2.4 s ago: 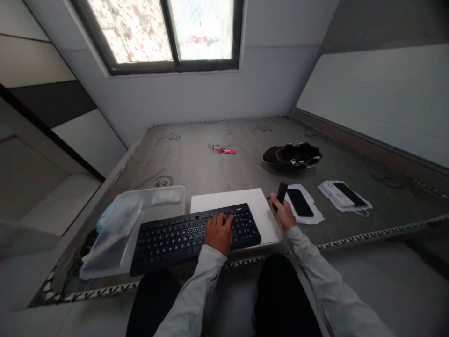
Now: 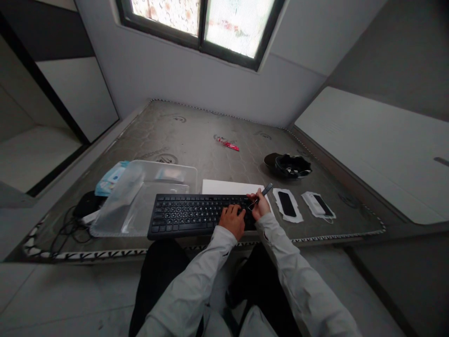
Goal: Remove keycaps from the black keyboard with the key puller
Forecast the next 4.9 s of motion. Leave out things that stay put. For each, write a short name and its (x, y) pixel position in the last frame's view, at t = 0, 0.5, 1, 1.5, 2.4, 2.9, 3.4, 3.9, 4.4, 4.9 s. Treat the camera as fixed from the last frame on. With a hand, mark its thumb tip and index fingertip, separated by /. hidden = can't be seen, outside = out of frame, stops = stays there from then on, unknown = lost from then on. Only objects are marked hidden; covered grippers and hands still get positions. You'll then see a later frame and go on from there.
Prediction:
black key puller: (265, 191) (263, 189) (259, 187) (251, 193) (270, 190) (253, 200) (291, 196) (266, 192) (261, 191) (273, 187)
left hand: (243, 220)/(247, 212) (243, 221)/(247, 212) (242, 220)/(246, 211) (241, 220)/(244, 210) (240, 220)/(244, 209) (240, 218)/(244, 208) (241, 215)/(245, 206) (240, 215)/(247, 204) stops
right hand: (261, 186)/(257, 195) (258, 187)/(256, 196) (253, 186)/(253, 195) (242, 192)/(244, 202) (262, 186)/(260, 198) (247, 205)/(248, 204) (282, 198)/(283, 201) (264, 197)/(267, 198) (261, 196)/(264, 196) (271, 190)/(271, 194)

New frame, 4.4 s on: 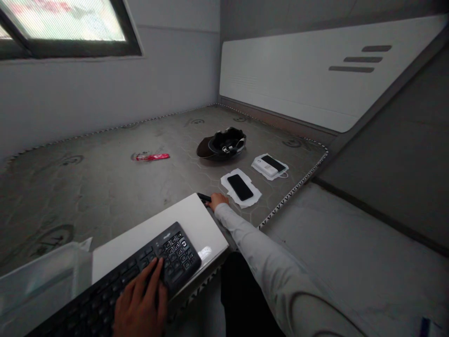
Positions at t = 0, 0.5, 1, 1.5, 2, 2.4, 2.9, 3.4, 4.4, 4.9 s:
black key puller: (205, 198) (211, 188) (215, 226) (212, 227) (177, 227) (168, 232) (168, 231) (168, 229) (152, 241) (151, 252)
left hand: (160, 283)/(163, 259) (159, 283)/(162, 260) (158, 286)/(162, 263) (151, 291)/(158, 268) (150, 295)/(156, 272) (150, 296)/(154, 274) (150, 297)/(154, 274) (150, 297)/(154, 274) (150, 297)/(153, 275) (150, 297)/(154, 278)
right hand: (206, 204)/(212, 200) (210, 194)/(214, 196) (207, 235)/(211, 241) (205, 234)/(208, 233) (165, 237)/(174, 242) (155, 237)/(168, 247) (156, 237)/(164, 243) (155, 236)/(163, 240) (135, 250)/(152, 253) (137, 261)/(148, 261)

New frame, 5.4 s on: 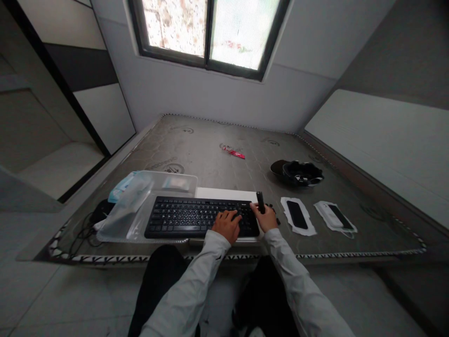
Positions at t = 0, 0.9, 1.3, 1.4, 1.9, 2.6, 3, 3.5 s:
black key puller: (261, 202) (251, 213) (275, 209) (286, 208) (270, 207) (266, 206) (271, 206) hidden
right hand: (252, 205)/(255, 209) (247, 217)/(247, 215) (267, 212)/(268, 210) (279, 212)/(280, 211) (269, 212)/(270, 210) (267, 212)/(267, 208) (270, 208)/(270, 207) unknown

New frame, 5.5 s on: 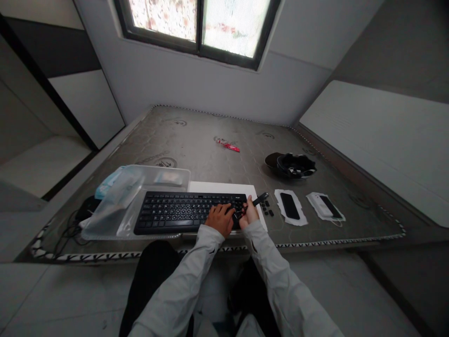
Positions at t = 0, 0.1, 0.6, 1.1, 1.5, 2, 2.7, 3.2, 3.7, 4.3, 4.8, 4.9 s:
black key puller: hidden (257, 199) (253, 194) (258, 199) (255, 196) (257, 198) (256, 196) (252, 197) (249, 195) (245, 209) (257, 200) (252, 206)

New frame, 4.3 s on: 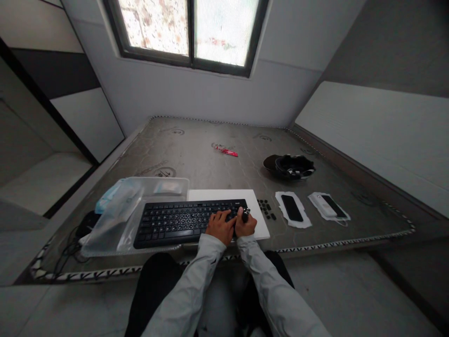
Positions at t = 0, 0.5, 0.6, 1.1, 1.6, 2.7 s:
black key puller: (246, 215) (257, 205) (252, 211) (249, 215) (245, 218) (266, 211)
right hand: (239, 208)/(238, 217) (248, 206)/(250, 212) (244, 215)/(247, 217) (242, 221)/(243, 219) (241, 221)/(241, 219) (264, 214)/(264, 211)

